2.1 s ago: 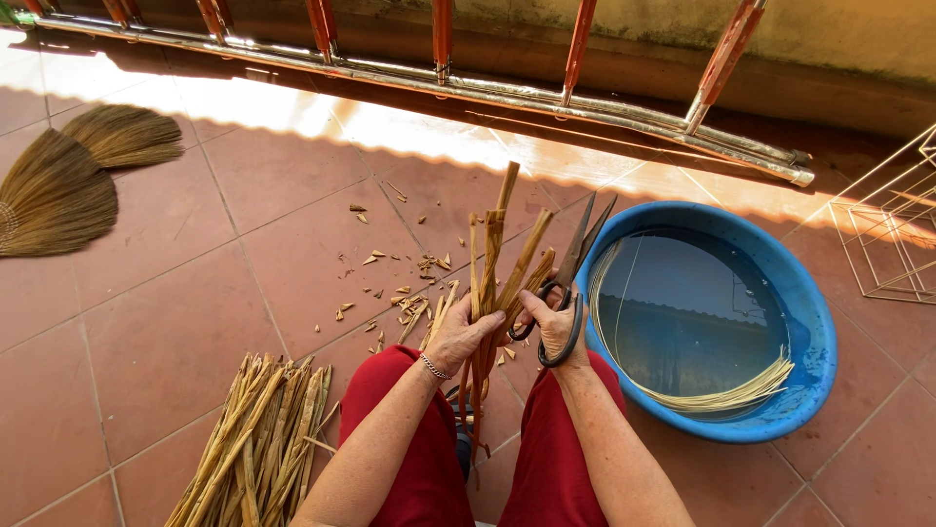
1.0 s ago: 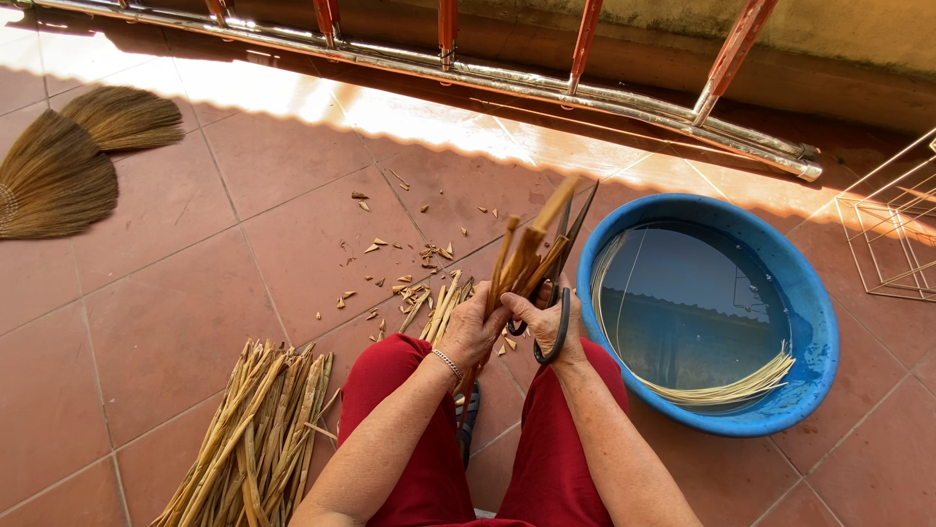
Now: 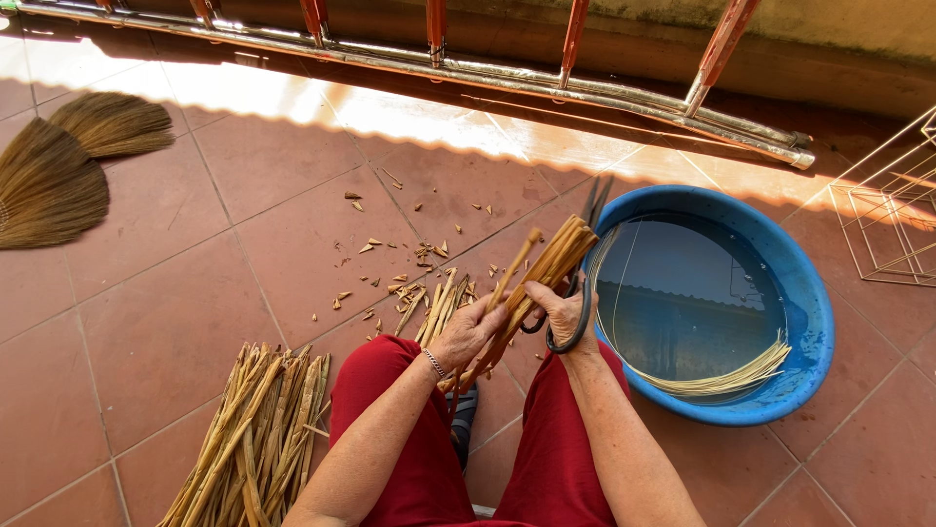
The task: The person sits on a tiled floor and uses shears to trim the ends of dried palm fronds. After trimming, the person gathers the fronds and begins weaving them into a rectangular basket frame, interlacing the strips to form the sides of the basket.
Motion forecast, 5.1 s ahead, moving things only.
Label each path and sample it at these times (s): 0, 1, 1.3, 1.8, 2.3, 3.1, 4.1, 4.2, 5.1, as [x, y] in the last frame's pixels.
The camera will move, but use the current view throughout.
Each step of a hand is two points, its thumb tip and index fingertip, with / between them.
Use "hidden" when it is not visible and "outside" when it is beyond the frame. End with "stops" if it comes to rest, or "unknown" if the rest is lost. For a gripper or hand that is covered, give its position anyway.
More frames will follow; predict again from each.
black-handled metal shears: [579, 263] [542, 265] [530, 263] [523, 266] [520, 270] [517, 270] stops
bundle of dried palm fronds: [519, 300] [480, 291] [472, 284] [463, 286] [463, 287] [470, 288] [464, 286] [462, 286] [457, 289]
left hand: [503, 308]/[513, 294] [495, 292]/[496, 291] [479, 273]/[485, 281] [480, 274]/[479, 277] [481, 277]/[479, 278] [484, 280]/[487, 283] [477, 276]/[480, 275] [477, 277]/[477, 274] [473, 277]/[470, 275]
right hand: [529, 282]/[538, 272] [513, 275]/[526, 256] [542, 265]/[515, 261] [533, 268]/[511, 265] [528, 273]/[509, 278] [527, 273]/[503, 272] [521, 273]/[503, 277] [519, 275]/[503, 277] [518, 278]/[504, 289]

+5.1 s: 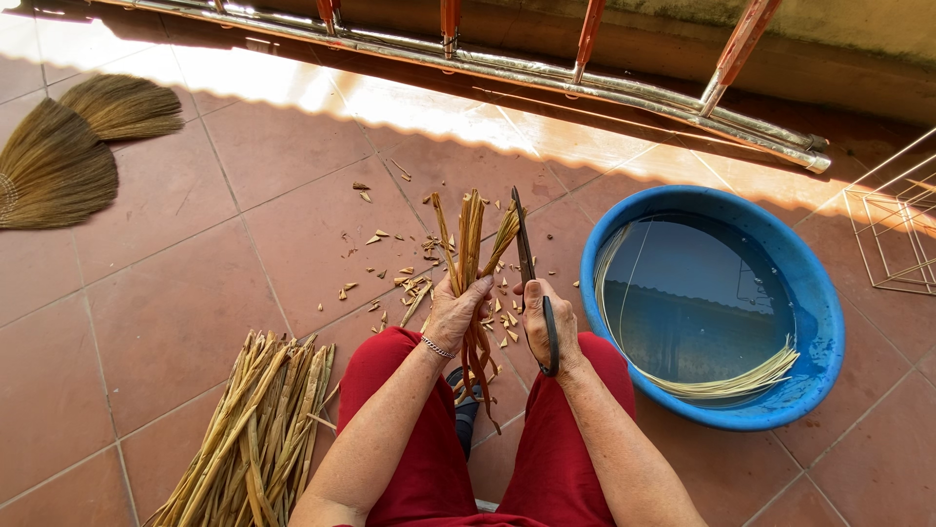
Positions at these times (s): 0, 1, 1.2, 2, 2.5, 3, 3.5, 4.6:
black-handled metal shears: [529, 277] [574, 272] [565, 272] [522, 278] [534, 281] [544, 282] [565, 278] [511, 286]
bundle of dried palm fronds: [469, 290] [494, 308] [492, 305] [473, 296] [474, 301] [501, 299] [489, 310] [467, 285]
left hand: [487, 279]/[484, 276] [514, 309]/[511, 297] [507, 304]/[508, 296] [488, 284]/[484, 284] [492, 290]/[490, 295] [510, 312]/[502, 300] [510, 318]/[507, 295] [483, 280]/[482, 272]
right hand: [535, 283]/[518, 293] [529, 288]/[546, 273] [530, 289]/[544, 267] [527, 282]/[512, 274] [539, 283]/[517, 293] [499, 304]/[527, 271] [521, 292]/[543, 269] [517, 289]/[503, 288]

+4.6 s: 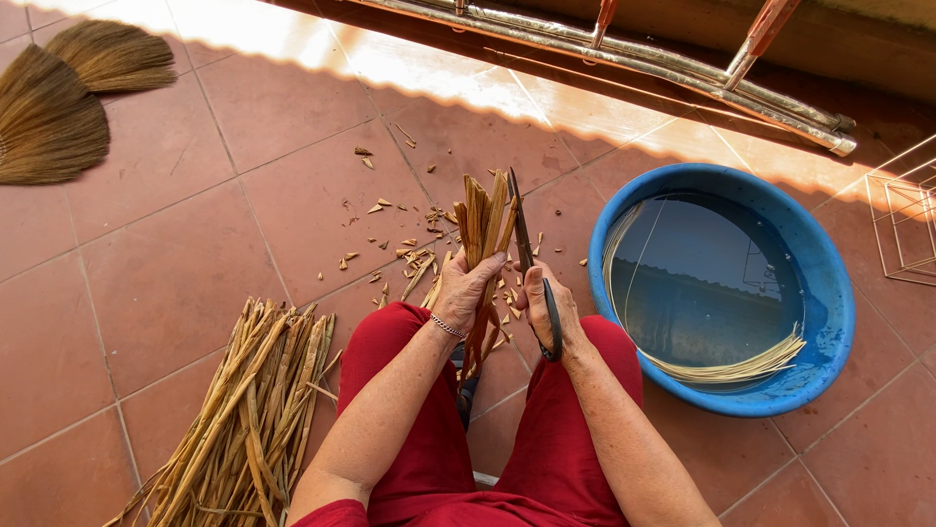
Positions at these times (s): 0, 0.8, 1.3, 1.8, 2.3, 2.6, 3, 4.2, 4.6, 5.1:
black-handled metal shears: [528, 263] [570, 259] [597, 216] [579, 215] [560, 209] [551, 189] [542, 162] [574, 147] [590, 184] [606, 206]
bundle of dried palm fronds: [481, 261] [436, 194] [330, 121] [217, 246] [125, 348] [87, 390] [204, 332] hidden hidden hidden
bundle of dried palm fronds: [437, 287] [437, 287] [437, 287] [437, 287] [437, 287] [437, 287] [437, 287] [409, 217] [417, 151] [473, 133]
left hand: [498, 256]/[498, 248] [453, 172]/[447, 167] [295, 68]/[306, 75] unknown
right hand: [537, 268]/[519, 265] [586, 246]/[551, 258] [616, 203]/[577, 222] [588, 204]/[568, 225] [566, 190]/[555, 215] [553, 170]/[548, 200] [541, 143]/[540, 174] [582, 127]/[568, 159] [605, 170]/[576, 188] [625, 202]/[592, 199]

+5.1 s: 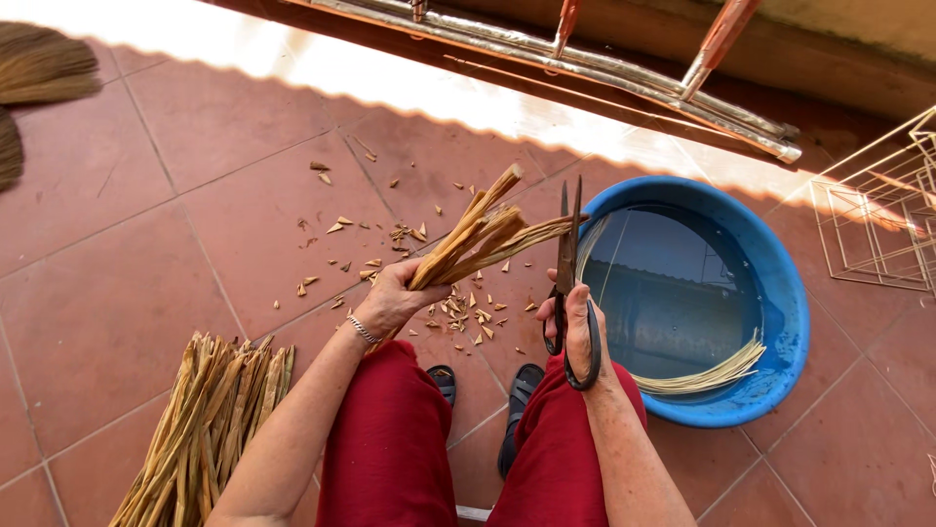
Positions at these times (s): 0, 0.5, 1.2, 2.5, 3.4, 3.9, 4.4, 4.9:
black-handled metal shears: [566, 285] [565, 285] [568, 288] [564, 286] [568, 282] [571, 285] [581, 277] [615, 276]
bundle of dried palm fronds: [431, 272] [445, 265] [444, 272] [470, 282] [467, 276] [470, 277] [483, 286] [494, 301]
left hand: [449, 291]/[453, 268] [467, 279]/[471, 274] [471, 284]/[470, 278] [506, 309]/[503, 290] [495, 289]/[493, 281] [499, 291]/[498, 284] [513, 297]/[494, 278] [524, 320]/[518, 288]
right hand: [584, 288]/[552, 272] [569, 293]/[553, 271] [581, 290]/[549, 295] [577, 292]/[542, 285] [594, 297]/[544, 278] [599, 293]/[550, 293] [544, 295]/[565, 270] [564, 288]/[586, 260]

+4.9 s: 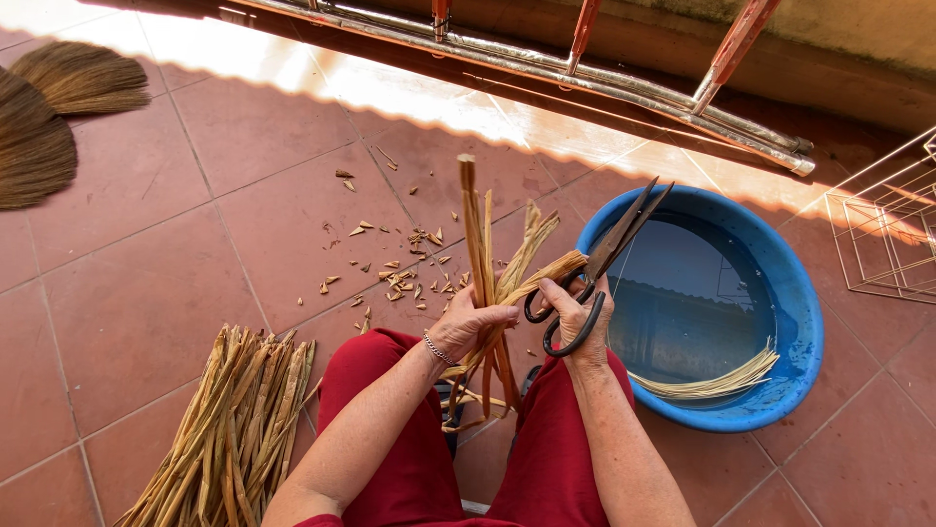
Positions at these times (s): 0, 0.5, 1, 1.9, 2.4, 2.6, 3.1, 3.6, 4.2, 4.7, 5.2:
black-handled metal shears: [592, 271] [596, 270] [531, 279] [525, 282] [525, 280] [528, 277] [548, 273] [572, 273] [585, 270] [573, 269] [533, 278]
bundle of dried palm fronds: [491, 300] [490, 299] [463, 282] [466, 286] [468, 285] [469, 288] [486, 299] [493, 308] [496, 312] [490, 307] [471, 288]
left hand: [511, 311]/[509, 284] [510, 315]/[513, 302] [484, 280]/[480, 271] [488, 283]/[485, 278] [491, 285]/[489, 283] [492, 289]/[491, 285] [502, 296]/[511, 297] [510, 307]/[511, 300] [510, 309]/[521, 305] [506, 314]/[507, 308] [479, 275]/[489, 274]
right hand: [546, 280]/[567, 256] [551, 283]/[574, 259] [538, 282]/[520, 276] [532, 286]/[514, 288] [534, 283]/[513, 286] [538, 279]/[516, 288] [512, 289]/[533, 271] [529, 285]/[550, 267] [543, 280]/[562, 260] [552, 270]/[553, 261] [552, 288]/[519, 273]

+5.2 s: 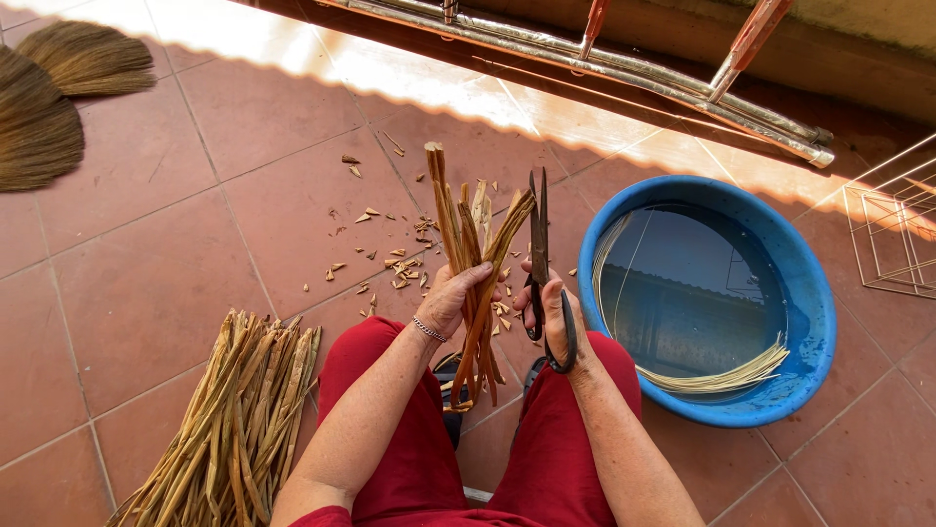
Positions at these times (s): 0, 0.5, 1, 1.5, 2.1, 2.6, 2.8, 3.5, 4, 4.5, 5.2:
black-handled metal shears: [540, 269] [540, 273] [563, 273] [580, 266] [567, 266] [575, 267] [584, 269] [580, 265] [581, 264] [584, 262] [541, 270]
bundle of dried palm fronds: [477, 278] [483, 284] [485, 288] [486, 299] [499, 301] [496, 298] [485, 291] [503, 293] [506, 297] [503, 299] [497, 288]
left hand: [485, 265]/[495, 264] [496, 273]/[503, 275] [500, 277]/[505, 279] [518, 306]/[512, 285] [518, 298]/[522, 303] [518, 297]/[525, 290] [505, 286]/[501, 255] [505, 300]/[494, 266] [517, 304]/[515, 277] [513, 300]/[518, 288] [515, 282]/[514, 268]
right hand: [559, 280]/[526, 263] [553, 282]/[527, 270] [571, 271]/[543, 276] [544, 278]/[560, 253] [532, 280]/[554, 254] [537, 276]/[560, 255] [545, 272]/[564, 257] [522, 282]/[556, 254] [535, 282]/[554, 253] [538, 282]/[559, 254] [508, 292]/[525, 268]

